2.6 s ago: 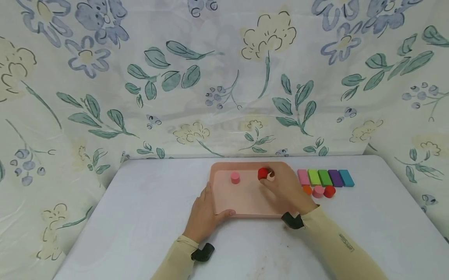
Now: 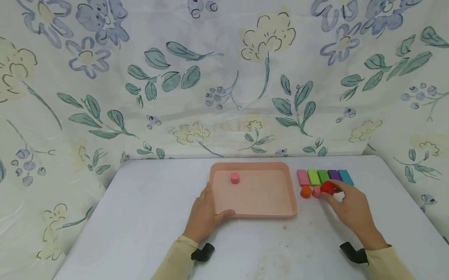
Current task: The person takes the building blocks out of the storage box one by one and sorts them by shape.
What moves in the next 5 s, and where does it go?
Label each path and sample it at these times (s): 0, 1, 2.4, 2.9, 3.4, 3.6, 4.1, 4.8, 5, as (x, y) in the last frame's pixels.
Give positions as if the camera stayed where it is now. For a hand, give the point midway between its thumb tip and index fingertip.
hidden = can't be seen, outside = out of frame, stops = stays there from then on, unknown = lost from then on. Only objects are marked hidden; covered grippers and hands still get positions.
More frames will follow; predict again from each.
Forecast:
red hexagonal block: (327, 187) (342, 185) (341, 190) stops
right hand: (311, 187) (328, 186) (329, 191) (329, 188) (317, 182) (309, 181) (288, 174) (266, 167) (260, 166)

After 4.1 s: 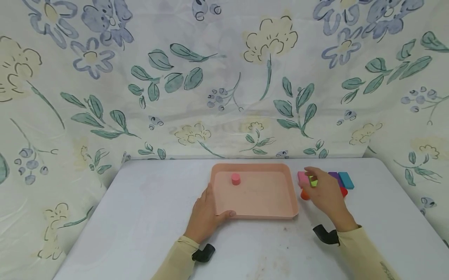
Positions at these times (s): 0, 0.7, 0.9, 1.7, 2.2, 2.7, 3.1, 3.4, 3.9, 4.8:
pink hexagonal block: (236, 179) (236, 179) (236, 179) (236, 179) (236, 179) (236, 178) (236, 178) (236, 178) (236, 177) (244, 173)
right hand: (289, 175) (267, 169) (261, 167) (240, 167) (228, 171) (222, 177) (221, 179) (223, 179) (224, 179) (230, 175)

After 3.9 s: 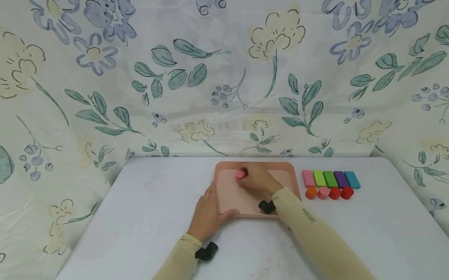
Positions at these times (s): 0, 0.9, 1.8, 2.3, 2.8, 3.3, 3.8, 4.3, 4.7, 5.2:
pink hexagonal block: (240, 175) (248, 171) (278, 176) (299, 179) (314, 183) (327, 184) (341, 184) (352, 185) (359, 186) (361, 188)
right hand: (227, 177) (234, 173) (262, 175) (284, 179) (298, 183) (310, 184) (326, 185) (338, 185) (343, 187) (346, 190)

